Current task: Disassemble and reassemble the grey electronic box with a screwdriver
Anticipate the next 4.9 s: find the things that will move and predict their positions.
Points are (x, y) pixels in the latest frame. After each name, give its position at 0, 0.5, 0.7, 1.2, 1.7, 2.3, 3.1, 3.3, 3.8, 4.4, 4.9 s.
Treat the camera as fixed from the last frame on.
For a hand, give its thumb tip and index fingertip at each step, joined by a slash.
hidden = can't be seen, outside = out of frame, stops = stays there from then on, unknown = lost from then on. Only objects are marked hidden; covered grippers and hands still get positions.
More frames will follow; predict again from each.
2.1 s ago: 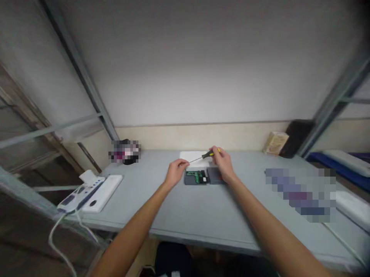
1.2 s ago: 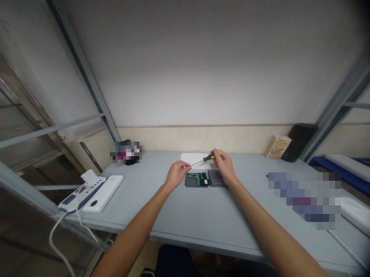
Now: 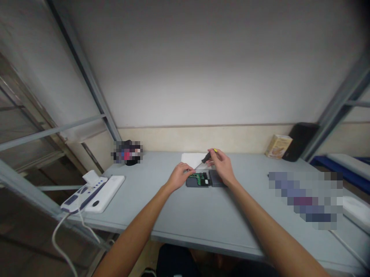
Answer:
black and yellow screwdriver: (206, 158) (204, 159) (204, 160) (203, 160) (204, 160) (203, 160) (203, 160) (202, 161) (196, 162) (195, 158) (197, 158)
left hand: (196, 171)/(195, 172) (186, 162)/(188, 168) (188, 163)/(190, 170) (191, 166)/(192, 174) (191, 167)/(193, 174) (191, 167)/(193, 174) (192, 168)/(192, 175) stops
right hand: (211, 150)/(208, 151) (209, 153)/(206, 152) (208, 153)/(206, 153) (207, 154)/(205, 153) (208, 153)/(205, 153) (207, 153)/(205, 153) (207, 154)/(205, 154) (206, 155)/(204, 154) (197, 158)/(193, 153) (196, 148)/(193, 145) (201, 145)/(193, 145)

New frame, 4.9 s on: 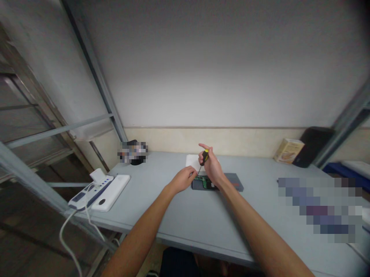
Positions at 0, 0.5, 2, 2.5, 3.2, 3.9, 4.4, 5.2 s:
right hand: (209, 148)/(200, 147) (208, 148)/(200, 147) (204, 152)/(207, 155) (210, 149)/(206, 153) (195, 157)/(195, 158) (201, 152)/(199, 156) (207, 149)/(202, 152) (204, 152)/(203, 154)

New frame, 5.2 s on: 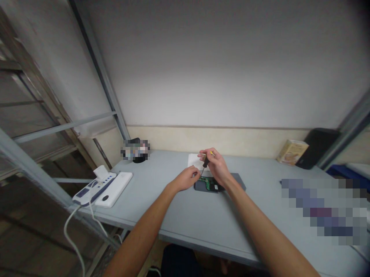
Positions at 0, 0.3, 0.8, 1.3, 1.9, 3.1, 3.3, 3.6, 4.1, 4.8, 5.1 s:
right hand: (207, 152)/(206, 153) (213, 147)/(205, 148) (212, 148)/(203, 149) (213, 147)/(205, 149) (214, 148)/(207, 148) (209, 150)/(206, 151) (207, 152)/(209, 154) (211, 148)/(204, 151) stops

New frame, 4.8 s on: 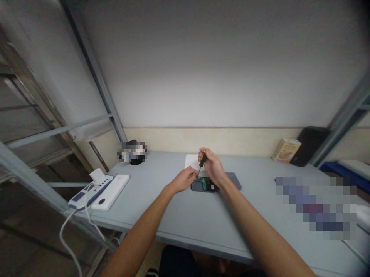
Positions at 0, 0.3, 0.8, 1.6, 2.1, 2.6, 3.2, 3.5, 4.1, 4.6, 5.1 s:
right hand: (206, 149)/(201, 150) (207, 149)/(204, 150) (207, 149)/(206, 154) (209, 148)/(208, 153) (205, 150)/(207, 157) (204, 152)/(205, 154) (206, 150)/(206, 153) (205, 152)/(205, 153) (204, 152)/(206, 154) stops

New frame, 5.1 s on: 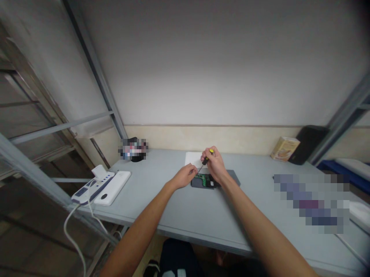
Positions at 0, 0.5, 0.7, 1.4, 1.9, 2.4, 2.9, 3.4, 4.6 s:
black and yellow screwdriver: (205, 161) (205, 162) (204, 159) (206, 160) (212, 159) (221, 156) (229, 157) (238, 156) (221, 179)
grey box cover: (232, 177) (232, 177) (232, 177) (232, 177) (232, 177) (232, 177) (232, 177) (232, 177) (212, 179)
left hand: (197, 171)/(198, 176) (196, 172)/(199, 175) (196, 171)/(198, 175) (196, 171)/(198, 175) (196, 171)/(199, 175) (196, 171)/(199, 175) (195, 172)/(199, 176) (195, 173)/(197, 178) (199, 191)/(199, 172)
right hand: (206, 149)/(208, 152) (208, 147)/(207, 150) (210, 147)/(204, 147) (208, 151)/(206, 152) (219, 150)/(215, 152) (234, 149)/(227, 149) (240, 146)/(233, 148) (240, 144)/(236, 144) (220, 189)/(211, 176)

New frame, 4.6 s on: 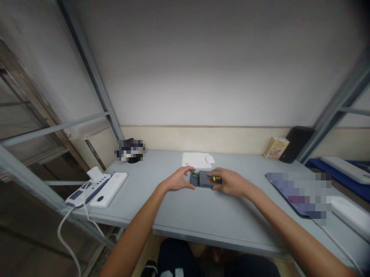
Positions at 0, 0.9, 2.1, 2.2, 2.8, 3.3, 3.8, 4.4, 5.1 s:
black and yellow screwdriver: (217, 178) (214, 183) (219, 158) (211, 161) (206, 164) (209, 161) stops
left hand: (196, 191)/(196, 172) (197, 191)/(197, 169) (194, 168)/(192, 178) (193, 167)/(191, 178) (183, 156)/(186, 155) (192, 164)/(193, 163) stops
right hand: (216, 188)/(207, 176) (207, 188)/(201, 174) (225, 152)/(221, 157) (215, 157)/(213, 159) (210, 162)/(207, 161) (216, 158)/(212, 159) stops

